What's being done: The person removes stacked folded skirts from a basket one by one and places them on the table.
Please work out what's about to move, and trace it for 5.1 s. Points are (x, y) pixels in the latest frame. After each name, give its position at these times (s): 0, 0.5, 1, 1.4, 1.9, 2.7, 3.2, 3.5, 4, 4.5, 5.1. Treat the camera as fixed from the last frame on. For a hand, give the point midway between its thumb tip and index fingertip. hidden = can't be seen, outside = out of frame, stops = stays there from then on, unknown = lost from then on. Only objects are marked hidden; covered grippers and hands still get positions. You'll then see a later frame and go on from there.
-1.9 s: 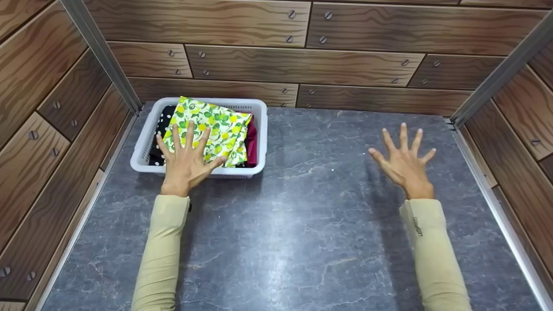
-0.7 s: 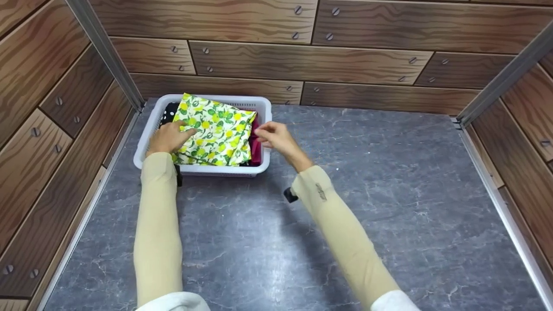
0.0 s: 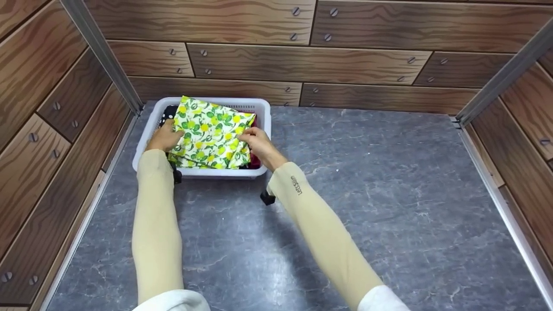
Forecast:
lemon-print folded skirt: (212, 134) (211, 134) (212, 134) (214, 135) (214, 135) (213, 126) (222, 122) (233, 132) (234, 135) (240, 129) (271, 129)
left hand: (190, 130) (193, 133) (201, 141) (208, 145) (204, 144) (197, 123) (206, 122) (222, 135) (224, 139) (226, 128) (253, 128)
right hand: (249, 139) (243, 141) (237, 146) (237, 148) (243, 150) (245, 132) (256, 127) (261, 135) (261, 138) (275, 135) (308, 135)

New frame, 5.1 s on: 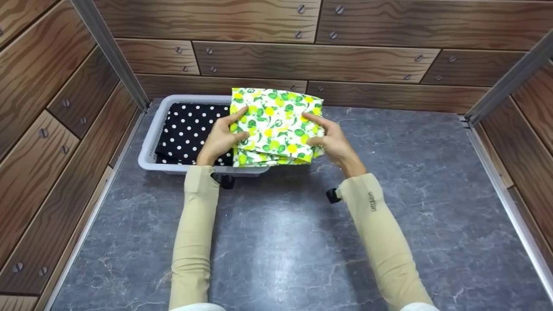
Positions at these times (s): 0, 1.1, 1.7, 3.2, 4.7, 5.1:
lemon-print folded skirt: (275, 126) (320, 140) (324, 145) stops
black polka-dot folded skirt: (195, 135) (195, 135) (195, 135) (195, 135) (195, 135) (210, 133)
left hand: (257, 126) (302, 137) (308, 148) (258, 131) (209, 131) (196, 133)
right hand: (312, 133) (354, 145) (367, 153) (294, 130) (254, 142) (252, 142)

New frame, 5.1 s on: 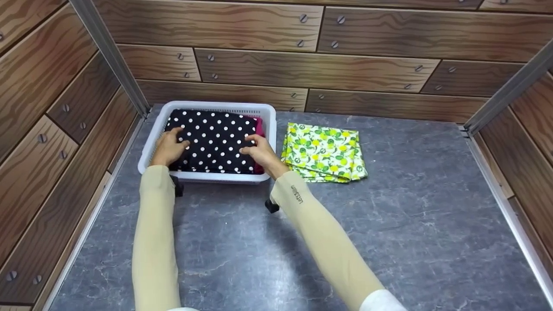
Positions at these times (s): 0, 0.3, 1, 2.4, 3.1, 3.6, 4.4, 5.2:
black polka-dot folded skirt: (212, 142) (211, 141) (212, 141) (213, 142) (212, 142) (211, 142) (210, 141) (219, 129)
right hand: (252, 149) (251, 151) (245, 153) (248, 154) (250, 148) (242, 152) (249, 154) (265, 142)

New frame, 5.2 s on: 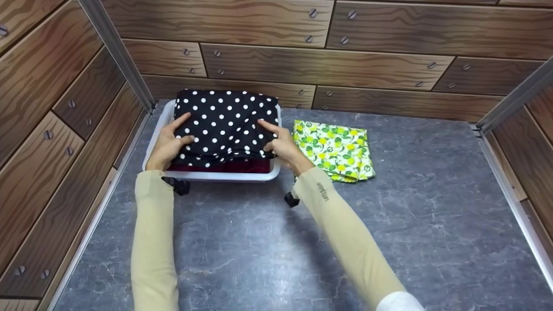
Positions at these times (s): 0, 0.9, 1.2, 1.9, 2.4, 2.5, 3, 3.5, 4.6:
black polka-dot folded skirt: (225, 127) (262, 135) (273, 141) (298, 154) (320, 177) (327, 183) (338, 205) (337, 200) (333, 199)
left hand: (201, 131) (234, 139) (243, 146) (264, 159) (286, 184) (292, 189) (309, 209) (307, 203) (303, 201)
right hand: (271, 140) (308, 143) (318, 151) (344, 171) (367, 196) (372, 201) (380, 215) (376, 205) (373, 204)

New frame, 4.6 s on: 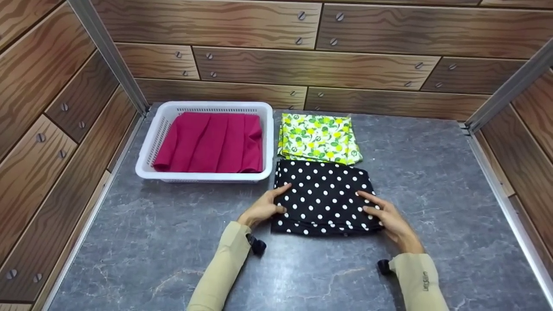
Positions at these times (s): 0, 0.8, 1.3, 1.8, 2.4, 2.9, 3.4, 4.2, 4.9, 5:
left hand: (296, 200) (273, 174) (240, 155) (221, 142) (191, 144) (183, 149) (194, 148) (197, 156) stops
right hand: (365, 202) (356, 168) (288, 152) (258, 149) (252, 150) (253, 153) (249, 148) (245, 158) stops

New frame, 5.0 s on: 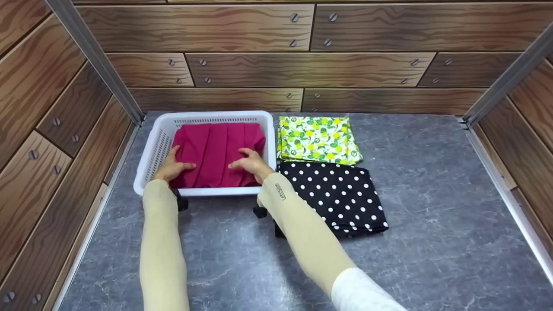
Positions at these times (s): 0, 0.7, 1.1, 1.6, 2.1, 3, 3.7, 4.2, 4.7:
magenta pleated folded skirt: (217, 155) (218, 154) (218, 154) (216, 155) (215, 154) (218, 147) (240, 142) (263, 143) (287, 147)
left hand: (198, 160) (205, 160) (208, 163) (205, 164) (204, 162) (205, 147) (222, 141) (243, 141) (264, 145)
right hand: (244, 161) (246, 162) (252, 161) (249, 161) (246, 160) (252, 147) (274, 142) (299, 142) (322, 147)

